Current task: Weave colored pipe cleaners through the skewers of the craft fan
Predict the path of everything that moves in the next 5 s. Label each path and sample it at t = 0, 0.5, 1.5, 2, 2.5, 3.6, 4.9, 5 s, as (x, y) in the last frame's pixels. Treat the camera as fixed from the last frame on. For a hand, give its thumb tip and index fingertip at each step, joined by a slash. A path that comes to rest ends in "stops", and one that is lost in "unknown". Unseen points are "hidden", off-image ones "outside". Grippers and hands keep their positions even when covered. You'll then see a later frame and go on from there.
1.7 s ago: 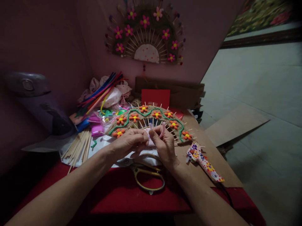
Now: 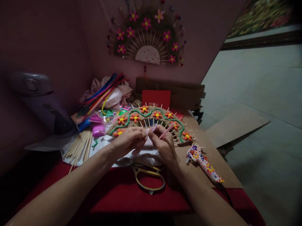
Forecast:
pink pipe cleaner: (161, 136) (155, 132) (164, 136) (165, 136) (166, 135) (164, 135) (166, 131) (166, 131)

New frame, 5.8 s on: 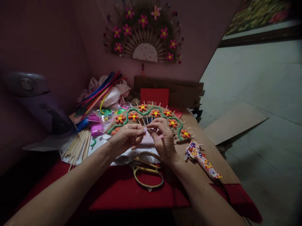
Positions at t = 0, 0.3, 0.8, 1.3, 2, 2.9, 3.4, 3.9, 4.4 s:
pink pipe cleaner: (152, 131) (153, 141) (151, 134) (150, 134) (159, 134) (160, 133) (160, 133) (160, 132) (157, 133)
left hand: (145, 131)/(143, 133) (147, 129)/(143, 133) (148, 132)/(145, 135) (148, 134)/(148, 130) (148, 133)/(144, 134) (145, 129)/(143, 132) (147, 133)/(144, 135) (146, 135)/(144, 138) (147, 136)/(143, 138)
right hand: (150, 130)/(146, 128) (148, 132)/(146, 132) (148, 134)/(146, 134) (146, 134)/(146, 134) (144, 132)/(149, 132) (144, 132)/(146, 131) (143, 133)/(146, 134) (143, 135)/(145, 135) (142, 135)/(144, 135)

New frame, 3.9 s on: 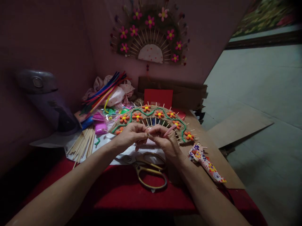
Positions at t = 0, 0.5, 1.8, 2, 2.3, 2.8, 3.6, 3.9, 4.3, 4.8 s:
pink pipe cleaner: (165, 133) (162, 133) (166, 142) (166, 147) (165, 149) (164, 152) (162, 156) (162, 154) (162, 149) (163, 146)
left hand: (151, 135)/(149, 139) (152, 136)/(148, 139) (150, 132)/(149, 134) (151, 131)/(151, 135) (152, 132)/(151, 135) (150, 134)/(150, 136) (150, 135)/(149, 137) (150, 135)/(149, 135) (152, 133)/(152, 133) (151, 130)/(149, 131)
right hand: (148, 135)/(149, 135) (146, 135)/(149, 135) (150, 133)/(152, 132) (153, 135)/(151, 134) (154, 135)/(153, 134) (153, 139)/(152, 136) (150, 143)/(149, 138) (153, 141)/(150, 136) (154, 135)/(150, 131) (153, 133)/(151, 133)

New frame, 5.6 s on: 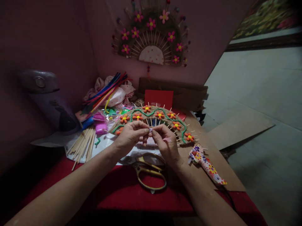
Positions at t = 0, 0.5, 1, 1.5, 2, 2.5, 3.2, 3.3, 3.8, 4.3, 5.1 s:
pink pipe cleaner: (159, 137) (165, 135) (165, 135) (165, 135) (166, 135) (165, 135) (165, 135) (165, 135) (165, 135) (165, 134) (150, 129)

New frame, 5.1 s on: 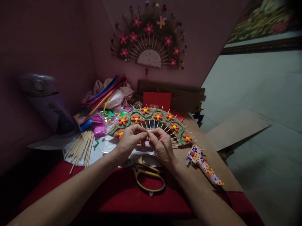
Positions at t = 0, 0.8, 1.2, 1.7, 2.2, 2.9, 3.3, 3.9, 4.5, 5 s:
left hand: (149, 133)/(147, 134) (148, 130)/(146, 130) (148, 132)/(146, 131) (148, 130)/(146, 131) (148, 131)/(148, 132) (143, 135)/(146, 137) (150, 134)/(148, 136) (146, 134)/(147, 136) stops
right hand: (149, 132)/(149, 135) (152, 131)/(149, 134) (150, 135)/(146, 134) (149, 135)/(144, 133) (149, 135)/(146, 135) (148, 138)/(145, 141) (150, 132)/(150, 135) (150, 137)/(147, 142) (149, 137)/(146, 139) (149, 137)/(145, 136)

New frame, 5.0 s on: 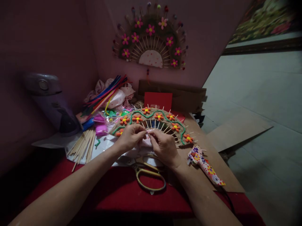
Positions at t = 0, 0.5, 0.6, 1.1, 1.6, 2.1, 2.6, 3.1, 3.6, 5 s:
left hand: (149, 132)/(147, 136) (149, 135)/(148, 138) (151, 139)/(149, 141) (150, 131)/(145, 132) (151, 132)/(148, 133) (150, 132)/(147, 134) (148, 131)/(145, 134) (148, 142)/(145, 143) (151, 132)/(146, 135) (149, 131)/(147, 132)
right hand: (151, 136)/(146, 135) (149, 139)/(149, 142) (151, 136)/(150, 140) (149, 136)/(145, 139) (149, 136)/(148, 140) (149, 136)/(147, 140) (148, 137)/(145, 140) (149, 138)/(149, 141) (148, 134)/(146, 138) (149, 134)/(146, 137)

